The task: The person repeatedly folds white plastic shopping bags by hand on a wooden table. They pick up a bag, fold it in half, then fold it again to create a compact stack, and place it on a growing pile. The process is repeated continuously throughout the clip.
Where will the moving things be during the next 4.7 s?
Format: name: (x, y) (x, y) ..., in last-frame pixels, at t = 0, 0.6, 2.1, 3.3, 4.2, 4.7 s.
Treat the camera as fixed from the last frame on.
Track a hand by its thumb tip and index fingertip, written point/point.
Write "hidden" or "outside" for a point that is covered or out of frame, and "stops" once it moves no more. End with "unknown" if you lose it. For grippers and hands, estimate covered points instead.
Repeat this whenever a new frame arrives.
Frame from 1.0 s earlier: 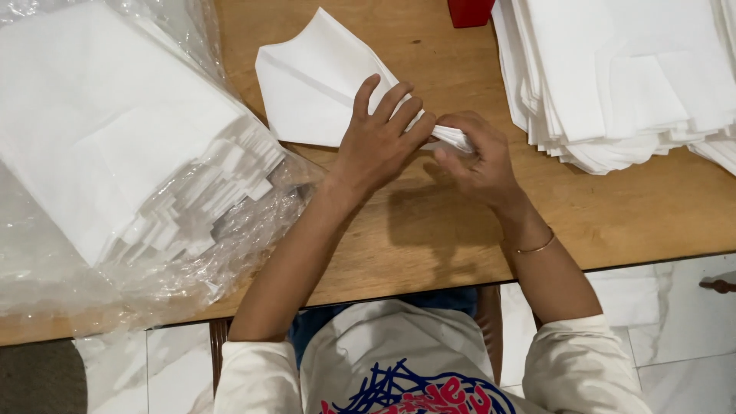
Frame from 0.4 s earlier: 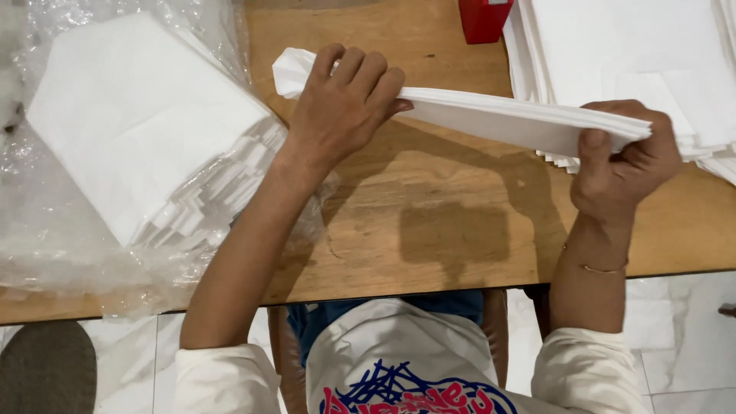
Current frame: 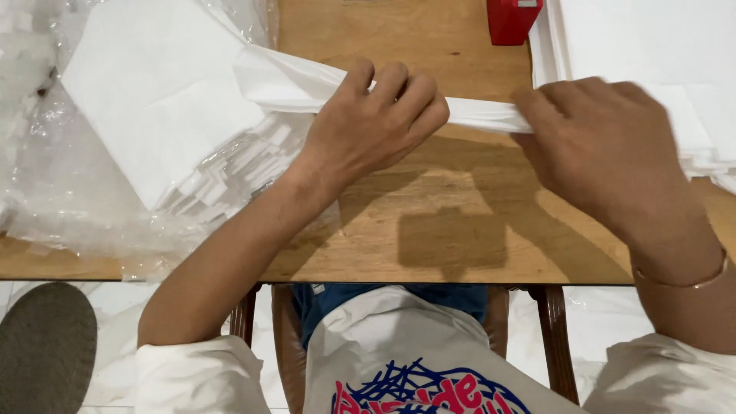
bunch of folded white bags: (443, 112) (317, 141) (268, 231) (297, 218) (312, 217) (294, 216)
left hand: (402, 92)/(414, 101) (276, 123)/(237, 111) (196, 166)/(193, 182) (275, 264)/(231, 224) (259, 182)/(257, 168) (259, 193)/(251, 187)
right hand: (518, 130)/(531, 105) (350, 144)/(324, 112) (278, 219)/(230, 178) (322, 154)/(315, 124) (318, 152)/(316, 128) (304, 153)/(297, 133)

